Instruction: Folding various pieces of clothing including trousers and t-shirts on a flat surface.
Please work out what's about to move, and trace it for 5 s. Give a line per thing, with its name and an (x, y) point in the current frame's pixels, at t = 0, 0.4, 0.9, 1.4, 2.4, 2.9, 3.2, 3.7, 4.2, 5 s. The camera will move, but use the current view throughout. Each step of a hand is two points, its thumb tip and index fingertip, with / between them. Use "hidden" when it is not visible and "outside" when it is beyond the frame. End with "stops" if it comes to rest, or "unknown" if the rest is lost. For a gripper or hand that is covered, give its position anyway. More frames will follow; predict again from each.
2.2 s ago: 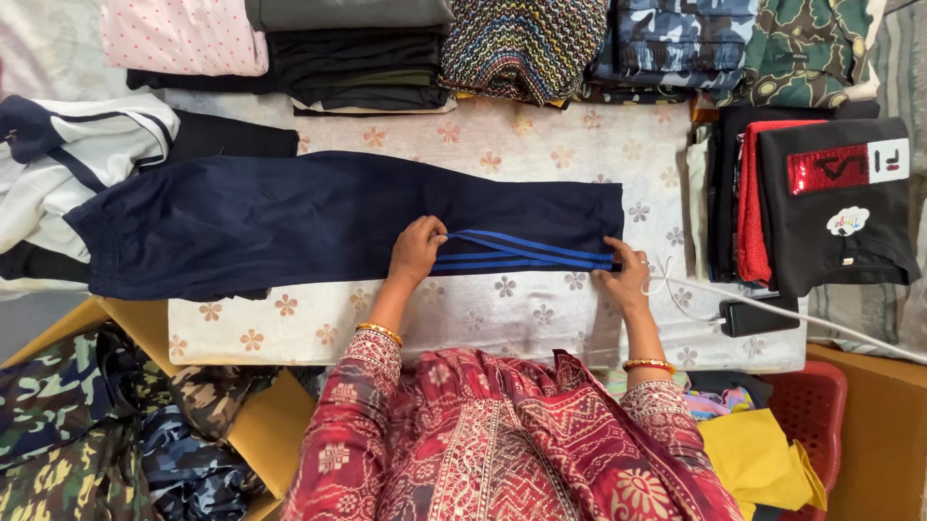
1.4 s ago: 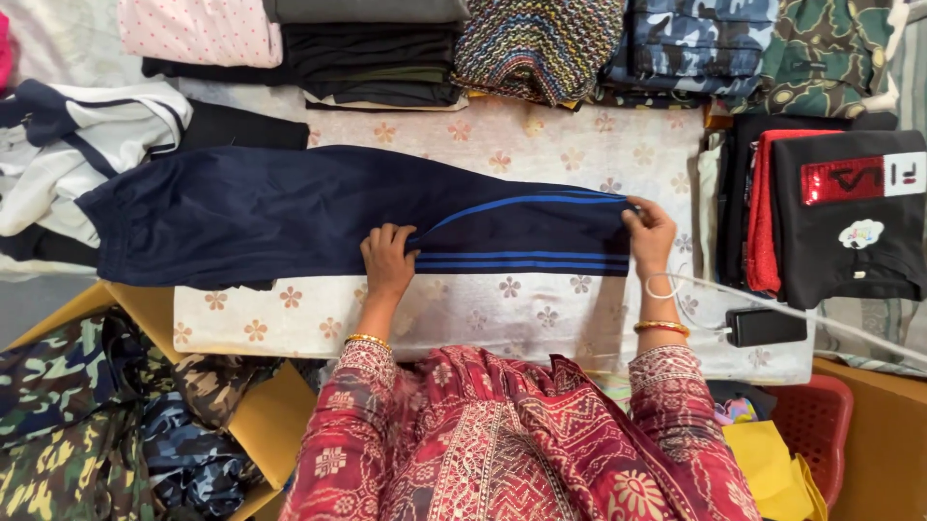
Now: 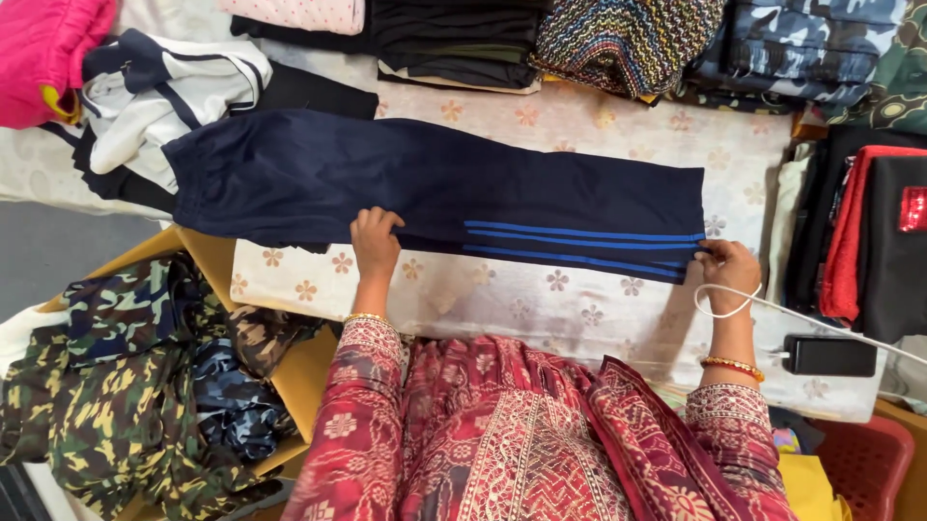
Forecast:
navy track pants with blue stripes: (427, 191) (411, 180) (410, 185) (411, 184) (428, 191) (424, 185) (429, 182) (423, 184) (406, 188) (408, 188)
left hand: (387, 232)/(398, 223) (373, 218)/(383, 210) (373, 224)/(381, 216) (375, 235)/(387, 228) (411, 172)/(414, 172) (414, 210)/(421, 205) (463, 238)/(461, 222) (461, 239)/(466, 228) (460, 234)/(458, 231) (449, 243)/(456, 237)
right hand: (696, 256)/(704, 241) (692, 246)/(695, 243) (697, 264)/(694, 259) (672, 274)/(677, 275) (722, 191)/(741, 189) (682, 235)/(700, 211) (672, 254)/(689, 236) (672, 263)/(674, 244) (673, 263)/(675, 254) (675, 267)/(669, 254)

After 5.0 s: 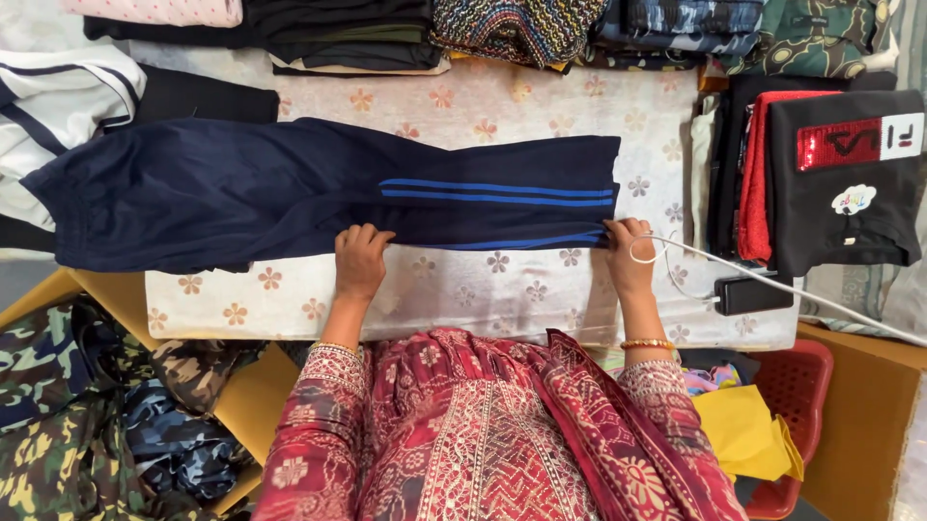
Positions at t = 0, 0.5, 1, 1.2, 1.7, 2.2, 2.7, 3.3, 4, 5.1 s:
navy track pants with blue stripes: (333, 188) (339, 188) (354, 184) (348, 182) (334, 181) (326, 181) (316, 184) (347, 182) stops
left hand: (386, 240)/(392, 233) (384, 242)/(389, 230) (385, 243)/(380, 235) (384, 238)/(380, 232) (356, 227)/(341, 226) (376, 213)/(366, 205) (385, 199)/(377, 191) (387, 233)/(399, 227) (373, 247)/(387, 242) (365, 249)/(374, 242)
right hand: (614, 235)/(606, 223) (606, 225)/(599, 209) (685, 195)/(681, 189) (705, 185)/(702, 176) (711, 172)/(713, 167) (628, 188)/(628, 182) (625, 183)/(636, 178) (636, 222)/(625, 213) (620, 235)/(620, 228) (600, 222)/(624, 214)

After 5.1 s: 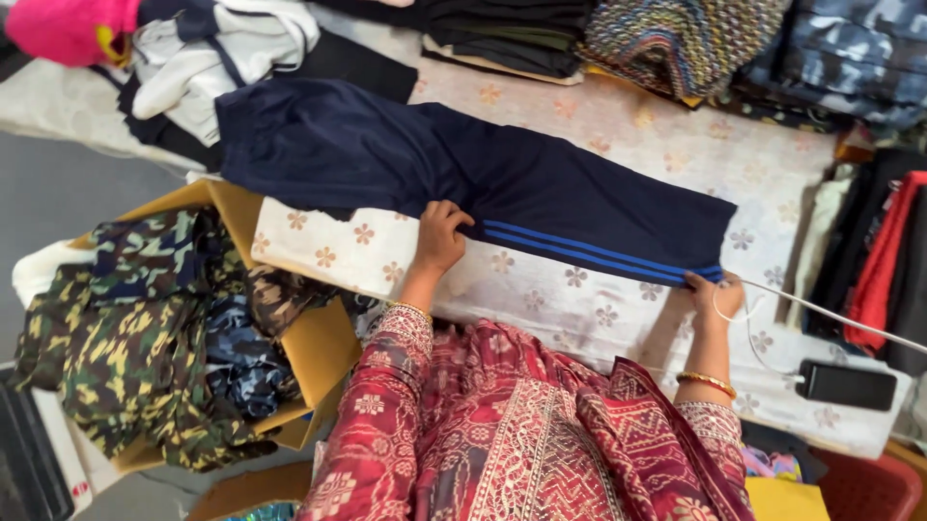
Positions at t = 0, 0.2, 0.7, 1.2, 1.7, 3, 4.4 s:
navy track pants with blue stripes: (461, 171) (480, 180) (516, 186) stops
left hand: (457, 232)/(468, 228) (398, 213)/(398, 197) (355, 198)/(331, 204) (356, 187)/(343, 189) (292, 182)/(281, 188) (294, 121)/(289, 118) (278, 136)/(279, 152)
right hand: (687, 271)/(714, 270) (729, 268)/(768, 268) (757, 282)/(798, 284) (716, 282)/(766, 274) (581, 255)/(583, 247) (556, 247)/(555, 233) (438, 229)/(431, 218)

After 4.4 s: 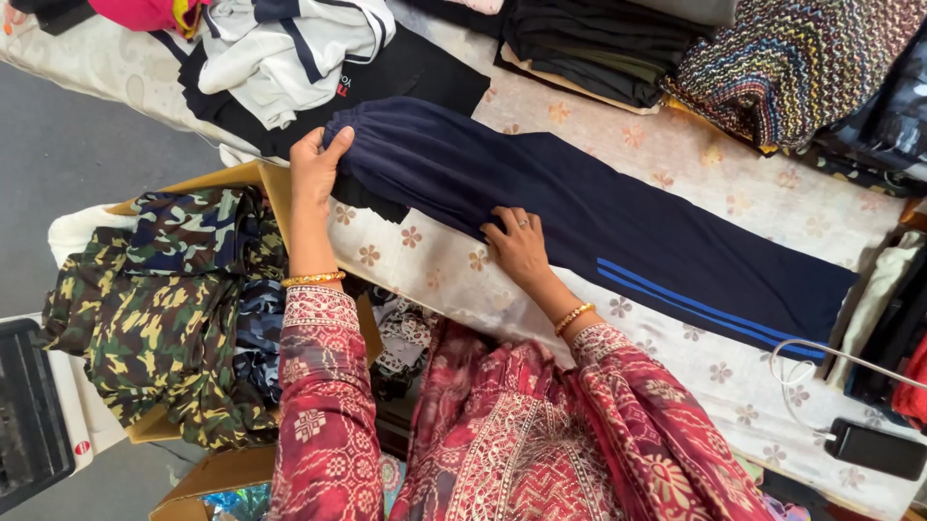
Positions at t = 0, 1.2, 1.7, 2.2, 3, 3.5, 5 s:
navy track pants with blue stripes: (572, 205) (568, 202) (574, 204) (570, 202) (569, 205) (565, 200) (525, 208)
left hand: (351, 128)/(348, 144) (337, 156)/(323, 137) (416, 232)/(417, 227) (415, 206)/(418, 217) (407, 222)/(401, 233) (397, 221)/(391, 219) (549, 239)/(559, 215)
right hand: (489, 239)/(485, 228) (506, 229)/(499, 228) (497, 235)/(487, 230) (487, 240)/(481, 238) (490, 248)/(483, 236) (496, 263)/(487, 237) (783, 309)/(804, 307)

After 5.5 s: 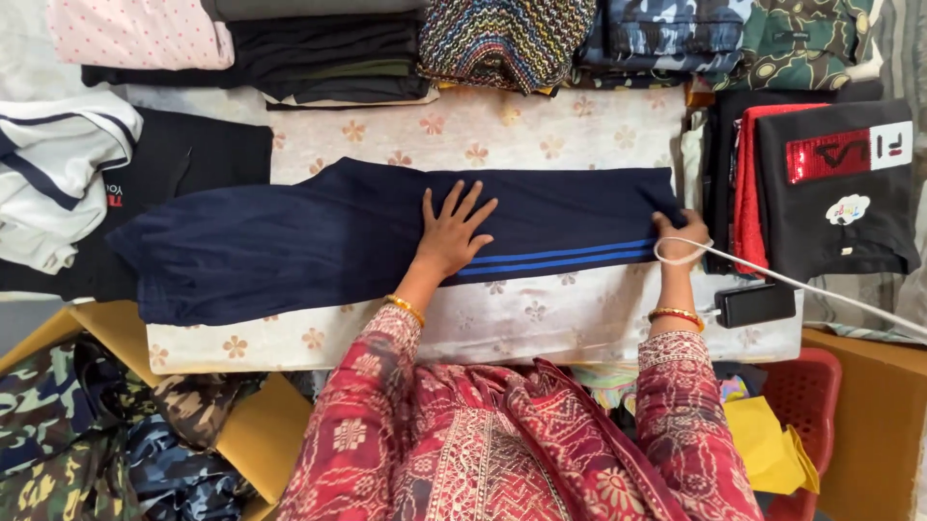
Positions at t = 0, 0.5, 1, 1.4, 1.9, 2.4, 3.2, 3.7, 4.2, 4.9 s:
navy track pants with blue stripes: (398, 234) (388, 232) (346, 243) (351, 243) (470, 228) (463, 235) (450, 238) (443, 245) stops
left hand: (490, 237)/(493, 200) (472, 218)/(472, 199) (409, 238)/(403, 218) (408, 251)/(386, 221) (425, 262)/(421, 244) (324, 267)/(285, 266) (427, 250)/(429, 237) (426, 267)/(416, 239) (307, 284)/(275, 281) (274, 285)/(269, 278)
right hand: (644, 217)/(664, 214) (586, 209)/(597, 195) (531, 231)/(548, 213) (511, 229)/(522, 220) (618, 223)/(643, 203) (478, 261)/(490, 226) (471, 259)/(463, 232) (479, 202)/(477, 193) (450, 151)/(479, 156) (457, 145)/(470, 147)

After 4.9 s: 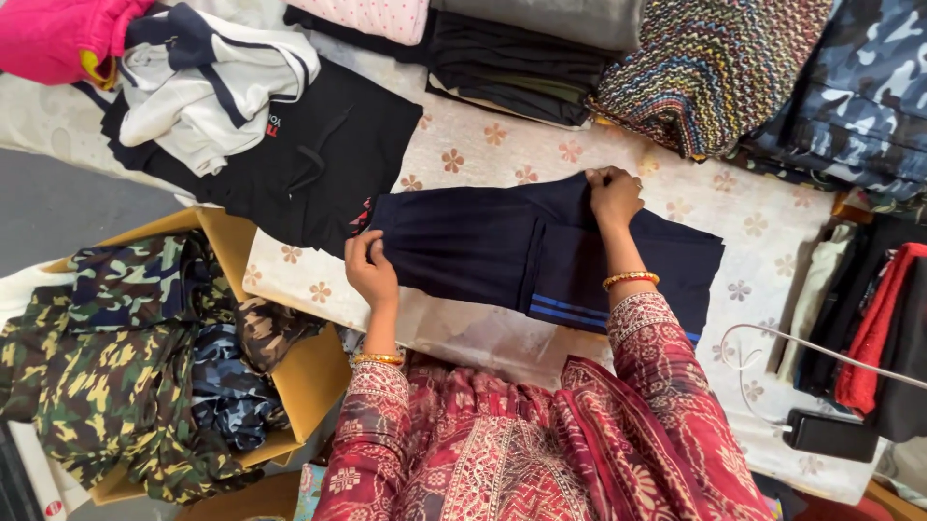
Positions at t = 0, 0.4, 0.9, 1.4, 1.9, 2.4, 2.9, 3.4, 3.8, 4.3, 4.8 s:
navy track pants with blue stripes: (543, 253) (547, 255) (545, 251) (542, 250) (540, 250) (546, 250) (548, 249) (548, 246) (553, 246) (556, 241) (571, 244)
left hand: (378, 241)/(378, 233) (384, 247)/(377, 226) (388, 260)/(388, 240) (376, 260)/(377, 248) (508, 267)/(512, 261) (558, 281)/(576, 252) (538, 269)/(553, 214) (521, 266)/(536, 214) (637, 271)/(658, 258) (725, 244)/(721, 227) (698, 285)/(722, 255)
right hand: (587, 171)/(596, 177) (551, 223)/(555, 214) (503, 301)/(505, 289) (502, 303)/(504, 296) (526, 296)/(524, 286) (599, 291)/(601, 283) (643, 300)/(651, 291) (671, 317)/(700, 305) (695, 318)/(720, 311) (692, 338)/(709, 321) (705, 338)/(720, 316)

